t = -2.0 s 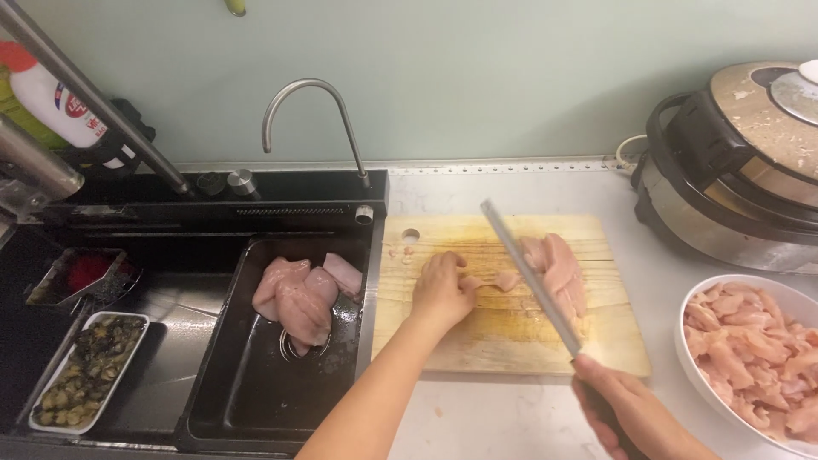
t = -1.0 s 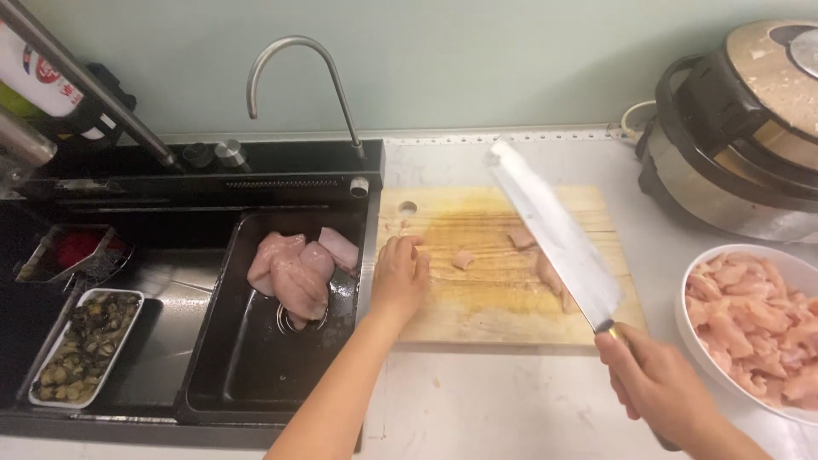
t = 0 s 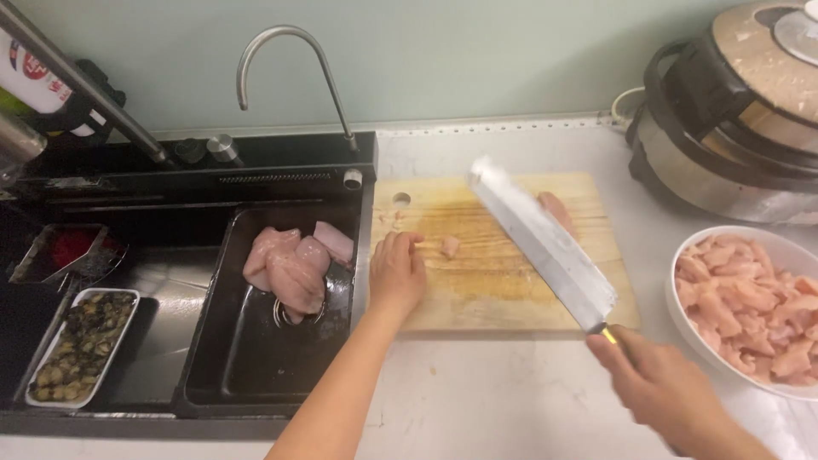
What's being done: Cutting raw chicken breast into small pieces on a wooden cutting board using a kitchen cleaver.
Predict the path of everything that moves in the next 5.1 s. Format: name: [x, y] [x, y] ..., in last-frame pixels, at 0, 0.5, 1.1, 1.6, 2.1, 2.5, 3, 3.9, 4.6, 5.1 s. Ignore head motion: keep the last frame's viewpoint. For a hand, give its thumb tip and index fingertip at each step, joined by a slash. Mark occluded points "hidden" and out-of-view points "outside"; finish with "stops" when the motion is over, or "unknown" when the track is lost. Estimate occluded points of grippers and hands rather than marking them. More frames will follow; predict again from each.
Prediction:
steel cleaver with dark handle: [565, 271] [571, 276] [578, 266] [587, 275] [542, 306] [554, 305] [555, 296] [593, 272] [609, 274] [573, 265]
small chicken piece: [450, 245] [477, 246] hidden hidden hidden hidden hidden hidden hidden hidden
small chicken piece: [518, 232] [518, 232] [518, 232] [524, 233] hidden hidden hidden [519, 253] hidden hidden
small chicken piece: hidden hidden hidden hidden hidden hidden hidden hidden [539, 229] [484, 242]
left hand: [417, 253]/[419, 240] [473, 258]/[469, 243] [748, 305]/[773, 259] [520, 248]/[522, 217] [447, 269]/[433, 236] [440, 268]/[435, 248] [439, 265]/[436, 245] [519, 263]/[520, 240] [534, 238]/[543, 215] [447, 261]/[446, 219]
right hand: [590, 338]/[605, 358] [592, 312]/[598, 357] [613, 330]/[604, 359] [607, 322]/[608, 363] [564, 352]/[577, 372] [588, 350]/[596, 377] [582, 347]/[610, 374] [614, 313]/[614, 356] [627, 307]/[616, 354] [598, 322]/[606, 352]

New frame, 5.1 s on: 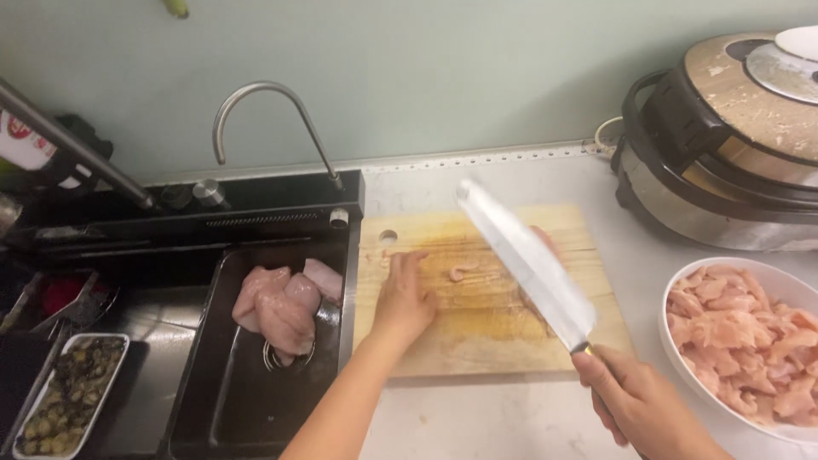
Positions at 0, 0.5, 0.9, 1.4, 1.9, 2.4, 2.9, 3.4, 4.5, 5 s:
steel cleaver with dark handle: [552, 294] [540, 334] [537, 341] [582, 282] [599, 301] [597, 295] [588, 294] [514, 322] [477, 309] [459, 294]
small chicken piece: [463, 272] [477, 275] [489, 277] [505, 280] hidden hidden hidden hidden hidden hidden
short chicken breast chunk: hidden [515, 245] [515, 245] [515, 245] [516, 245] [517, 246] [500, 223] [455, 288] [438, 287] [433, 289]
left hand: [427, 294]/[424, 252] [419, 297]/[412, 265] [428, 288]/[425, 261] [503, 282]/[505, 258] [569, 236]/[583, 229] [513, 261]/[510, 236] [515, 233]/[502, 228] [437, 277]/[431, 275] [424, 270]/[422, 276] [437, 284]/[433, 272]
right hand: [579, 353]/[591, 383] [563, 384]/[589, 416] [560, 381]/[575, 414] [598, 313]/[596, 358] [598, 342]/[598, 365] [587, 344]/[597, 350] [599, 336]/[593, 342] [543, 364]/[542, 387] [502, 333]/[508, 361] [469, 314]/[476, 341]

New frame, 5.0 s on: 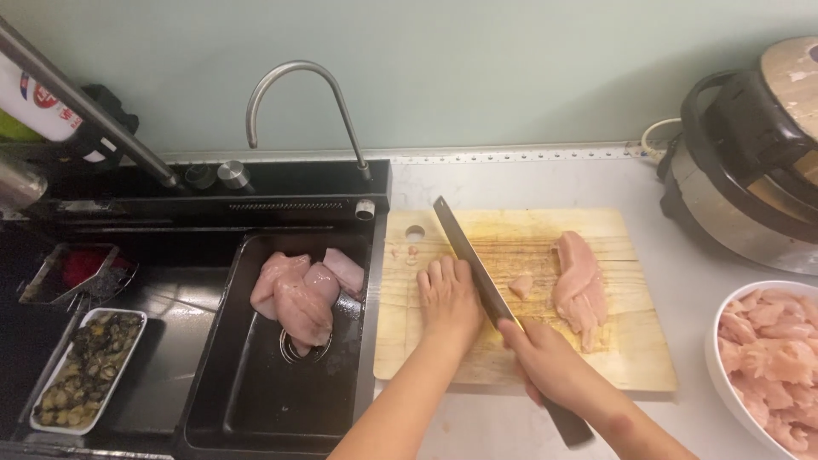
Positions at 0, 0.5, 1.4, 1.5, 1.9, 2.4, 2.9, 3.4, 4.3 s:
steel cleaver with dark handle: [495, 302] [586, 306] [569, 357] [576, 336] [599, 323] [603, 329] [641, 322] [605, 306] [598, 319]
short chicken breast chunk: [465, 294] [459, 296] [473, 294] [474, 294] [499, 295] hidden hidden hidden hidden
small chicken piece: hidden hidden hidden hidden hidden [539, 288] [567, 289] [486, 287] [507, 292]
left hand: [468, 288]/[464, 275] [451, 281]/[451, 279] [432, 290]/[433, 278] [439, 285]/[439, 270] [492, 312]/[499, 293] outside [562, 296]/[572, 272] [468, 311]/[458, 259] [503, 298]/[510, 273]
right hand: [505, 324]/[510, 353] [602, 367]/[600, 349] [608, 406]/[620, 441] [608, 385]/[616, 431] [628, 351]/[615, 394] [660, 370]/[642, 413] [664, 365]/[648, 411] [618, 392]/[628, 415] [623, 364]/[622, 409]

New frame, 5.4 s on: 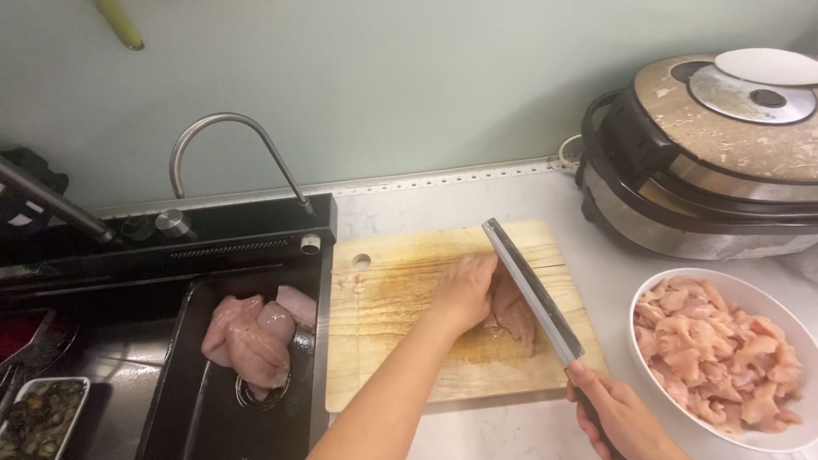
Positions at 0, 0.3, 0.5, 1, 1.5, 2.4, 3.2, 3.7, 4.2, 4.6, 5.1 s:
steel cleaver with dark handle: [552, 319] [545, 323] [523, 306] [500, 353] [520, 320] [573, 311] [515, 326] [485, 328] [497, 311] [474, 331] [485, 308]
small chicken piece: [493, 275] [430, 274] [420, 300] [436, 307] [450, 313] hidden hidden hidden hidden hidden hidden
long chicken breast strip: [506, 294] [506, 294] [506, 294] [506, 294] [506, 294] [513, 269] [430, 307] [391, 313] [414, 303] [383, 311] [412, 304]
left hand: [480, 287]/[494, 259] [435, 290]/[431, 261] [425, 333]/[408, 286] [392, 325]/[380, 291] [444, 316]/[447, 295] [516, 291]/[489, 260] [419, 306]/[406, 302] [446, 285]/[435, 281] [433, 289]/[428, 288] [433, 289]/[426, 284] [416, 294]/[413, 289]
right hand: [575, 361]/[572, 402] [568, 364]/[567, 408] [549, 368]/[556, 397] [528, 401]/[540, 404] [544, 359]/[544, 400] [589, 353]/[576, 392] [541, 369]/[536, 381] [501, 355]/[515, 384] [509, 337]/[514, 361] [486, 351]/[494, 377] [500, 326]/[501, 351]

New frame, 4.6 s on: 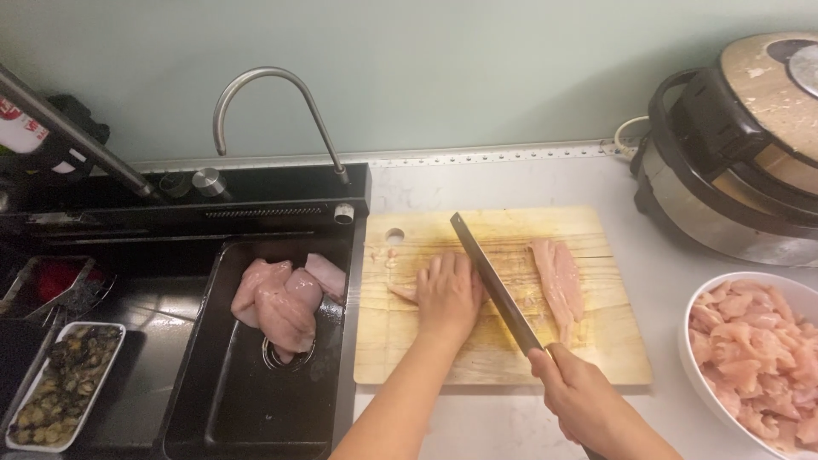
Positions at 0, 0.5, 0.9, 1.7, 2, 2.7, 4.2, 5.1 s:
steel cleaver with dark handle: [516, 322] [530, 298] [504, 324] [489, 326] [467, 298] [555, 300] [495, 317] [561, 283]
long chicken breast strip: [422, 293] [455, 287] [432, 291] [445, 295] [453, 295] [475, 296] [442, 296] [442, 299]
left hand: [474, 274]/[466, 268] [455, 277]/[452, 272] [460, 283]/[455, 279] [445, 287]/[438, 285] [446, 287]/[439, 279] [483, 289]/[475, 289] [430, 295]/[427, 292] [445, 299]/[443, 290]
right hand: [529, 344]/[535, 372] [546, 320]/[543, 345] [518, 349]/[524, 378] [506, 350]/[507, 377] [476, 314]/[479, 337] [580, 323]/[568, 351] [524, 348]/[522, 368] [571, 333]/[567, 322]

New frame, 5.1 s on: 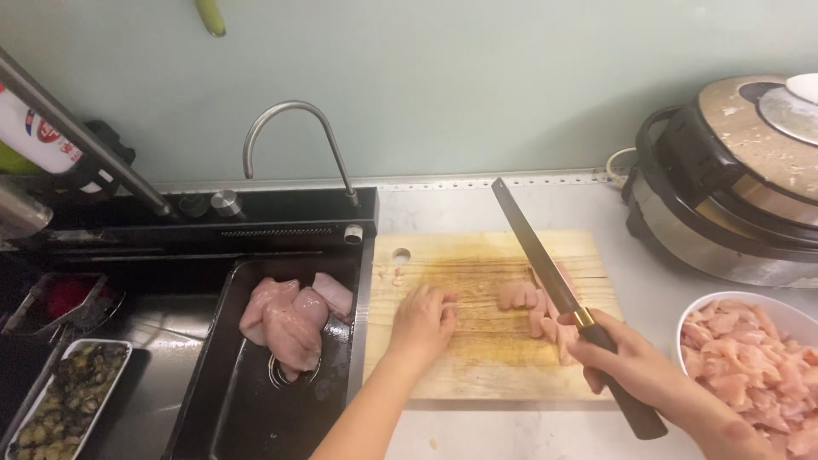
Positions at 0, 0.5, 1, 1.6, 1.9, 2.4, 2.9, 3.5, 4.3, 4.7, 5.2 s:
steel cleaver with dark handle: [560, 291] [545, 322] [567, 323] [570, 320] [556, 351] [576, 339] [610, 344] [609, 332] [543, 355] [566, 322] [561, 368]
long chicken breast strip: [449, 304] [458, 304] [463, 306] [463, 306] [463, 306] [565, 303] hidden hidden hidden hidden hidden
small chicken piece: [507, 296] [507, 296] [507, 296] [507, 296] [507, 296] [507, 296] [507, 296] [503, 274] [479, 293] [465, 304] hidden
left hand: [451, 306]/[448, 298] [442, 316]/[434, 295] [424, 315]/[423, 305] [425, 309]/[425, 300] [441, 302]/[438, 288] [559, 315]/[559, 290] [519, 325]/[525, 311] [502, 289]/[508, 259] [420, 326]/[418, 291] [423, 322]/[422, 293] [421, 317]/[421, 291]
right hand: [570, 337]/[565, 328] [582, 381]/[601, 400] [582, 395]/[597, 412] [592, 406]/[608, 411] [591, 425]/[602, 437] [595, 389]/[596, 423] [623, 392]/[630, 432] [621, 382]/[623, 422] [569, 408]/[590, 430] [578, 403]/[593, 421] [603, 428]/[618, 442]

